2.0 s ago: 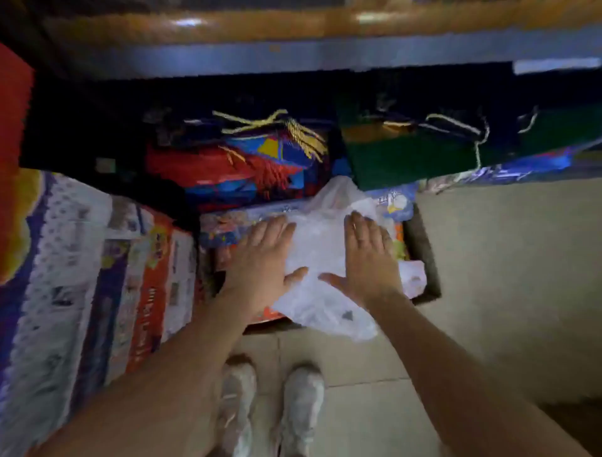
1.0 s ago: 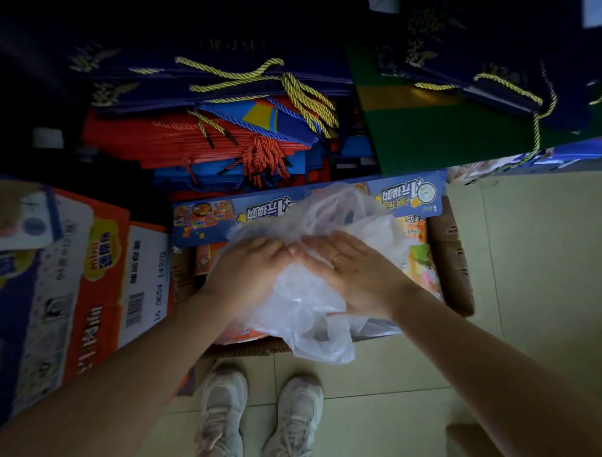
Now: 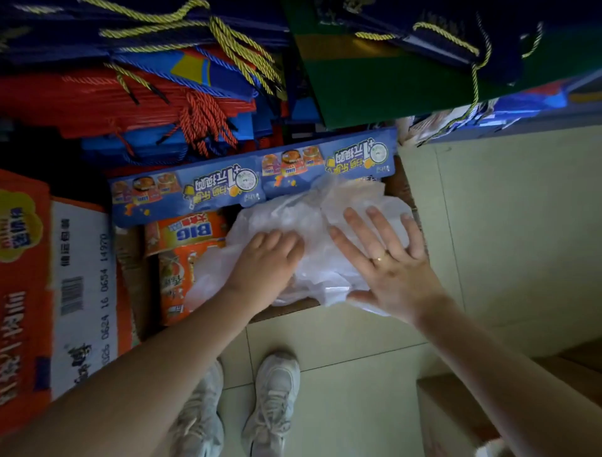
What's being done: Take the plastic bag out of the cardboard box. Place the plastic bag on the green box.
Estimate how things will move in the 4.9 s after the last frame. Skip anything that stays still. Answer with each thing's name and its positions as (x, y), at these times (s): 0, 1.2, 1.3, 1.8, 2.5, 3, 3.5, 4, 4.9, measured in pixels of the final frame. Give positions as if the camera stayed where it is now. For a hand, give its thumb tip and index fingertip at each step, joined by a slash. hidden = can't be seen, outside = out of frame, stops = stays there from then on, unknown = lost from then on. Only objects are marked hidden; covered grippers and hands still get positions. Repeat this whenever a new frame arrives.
white plastic bag: (362, 226) (370, 263) (387, 280) hidden hidden hidden hidden hidden hidden
crumpled white plastic bag: (263, 254) (169, 301) hidden hidden hidden hidden hidden hidden hidden
left hand: (285, 273)/(297, 241) (209, 271)/(210, 243) (206, 288)/(202, 243) unknown
right hand: (350, 298)/(339, 220) (367, 291)/(391, 276) (375, 317)/(409, 302) unknown

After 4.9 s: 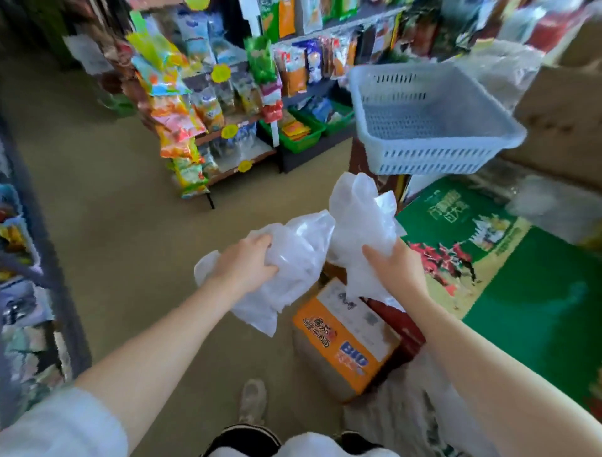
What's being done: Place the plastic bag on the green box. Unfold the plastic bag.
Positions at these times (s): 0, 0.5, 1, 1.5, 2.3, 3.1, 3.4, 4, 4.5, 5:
white plastic bag: (365, 236) (524, 253) (552, 241) (551, 252) (576, 252) (585, 253) (579, 206) (374, 183) (324, 185) (320, 209)
crumpled white plastic bag: (277, 264) (428, 203) (501, 206) (483, 182) (515, 218) (501, 206) stops
left hand: (272, 260)/(268, 245) (428, 198)/(430, 190) (497, 212)/(512, 201) (469, 221)/(493, 201) (505, 243)/(516, 221) (489, 254)/(509, 246) (508, 226)/(548, 174) (392, 140)/(385, 145) (317, 116)/(330, 132) (312, 198)/(336, 177)
right hand: (367, 244)/(380, 244) (510, 252)/(525, 268) (567, 235)/(592, 229) (467, 237)/(494, 223) (502, 264)/(544, 263) outside (588, 209)/(595, 200) (392, 166)/(430, 155) (380, 181)/(374, 180) (343, 155)/(340, 157)

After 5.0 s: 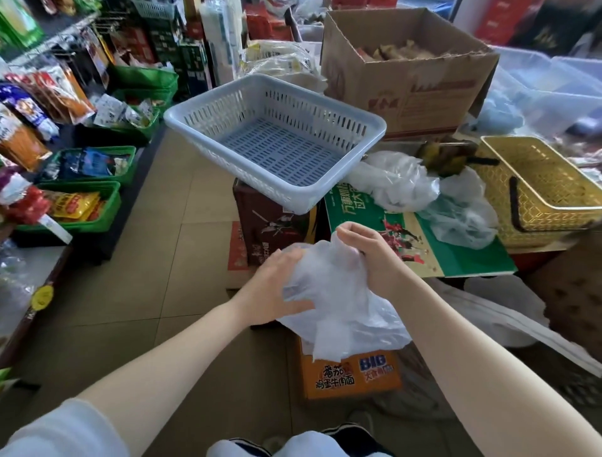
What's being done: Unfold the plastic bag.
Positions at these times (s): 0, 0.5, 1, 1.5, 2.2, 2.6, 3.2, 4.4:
white plastic bag: (339, 302) (328, 303) (289, 303) (308, 296) (316, 314) (306, 286) (307, 292) (323, 329)
left hand: (316, 297)/(314, 255) (298, 292)/(289, 290) (301, 232)/(295, 249) (259, 242)/(250, 263) (307, 245)/(305, 258) (291, 243)/(293, 262) (285, 253)/(283, 270) (318, 291)/(297, 292)
right hand: (330, 233)/(340, 240) (347, 241)/(344, 237) (324, 252)/(336, 254) (367, 249)/(369, 258) (346, 261)/(336, 253) (369, 263)/(346, 272) (327, 265)/(329, 255) (316, 288)/(317, 287)

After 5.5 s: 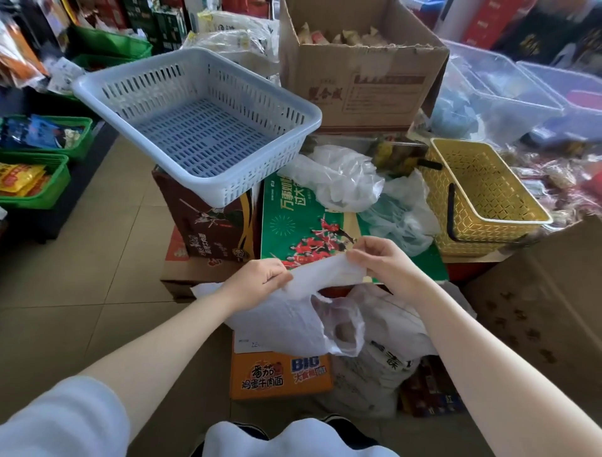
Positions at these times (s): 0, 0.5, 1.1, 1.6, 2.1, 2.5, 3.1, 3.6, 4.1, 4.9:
white plastic bag: (296, 306) (326, 311) (324, 315) (317, 304) (359, 274) (346, 250) (336, 255) (348, 262) (341, 301) (307, 303)
left hand: (296, 273)/(286, 292) (310, 282)/(300, 285) (293, 279)/(286, 271) (302, 268)/(270, 269) (310, 277)/(315, 266) (284, 220)/(290, 235) (292, 221)/(296, 223) (344, 230)/(343, 216) (343, 206)/(330, 217) (312, 247)/(311, 249)
right hand: (343, 256)/(352, 264) (364, 244)/(355, 225) (357, 246)/(362, 254) (340, 275)/(345, 276) (373, 203)/(363, 205) (360, 197)/(361, 191) (334, 230)/(331, 234) (348, 221)/(354, 212) (352, 226)/(350, 230) (338, 255)/(343, 260)

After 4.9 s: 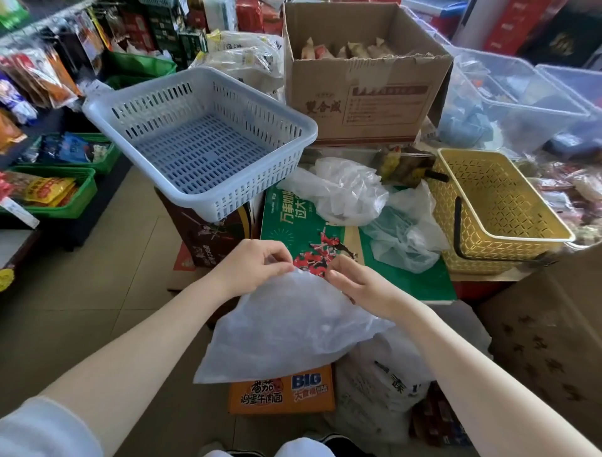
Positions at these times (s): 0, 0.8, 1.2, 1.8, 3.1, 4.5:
white plastic bag: (287, 325) (237, 353) (251, 361) (262, 341) (253, 315) (336, 302)
left hand: (295, 266)/(293, 268) (209, 311)/(203, 295) (276, 312)/(269, 318) (254, 339)/(230, 340) (242, 250)/(255, 255) (270, 284)/(264, 299)
right hand: (322, 274)/(328, 280) (302, 287)/(304, 288) (283, 286)/(287, 269) (297, 282)/(287, 278) (260, 274)/(249, 245) (435, 259)/(422, 255)

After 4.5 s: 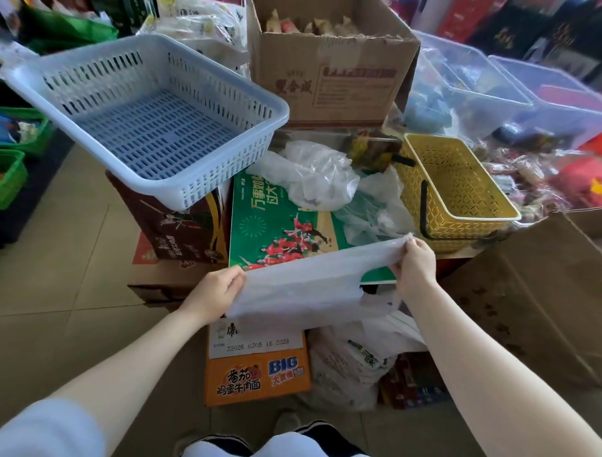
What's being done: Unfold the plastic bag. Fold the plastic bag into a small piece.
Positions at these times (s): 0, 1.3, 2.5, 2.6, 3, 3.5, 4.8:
white plastic bag: (315, 287) (219, 329) (279, 275) (296, 264) (293, 277) (285, 265) (284, 268)
left hand: (247, 274)/(242, 290) (213, 298)/(220, 255) (291, 235)/(280, 238) (289, 209)/(275, 211) (250, 226)/(264, 205) (275, 237)/(269, 213) (241, 303)/(237, 302)
right hand: (407, 241)/(395, 238) (242, 295)/(262, 291) (326, 247)/(332, 256) (335, 218)/(346, 230) (330, 219)/(323, 220) (271, 234)/(272, 219) (280, 290)/(278, 262)

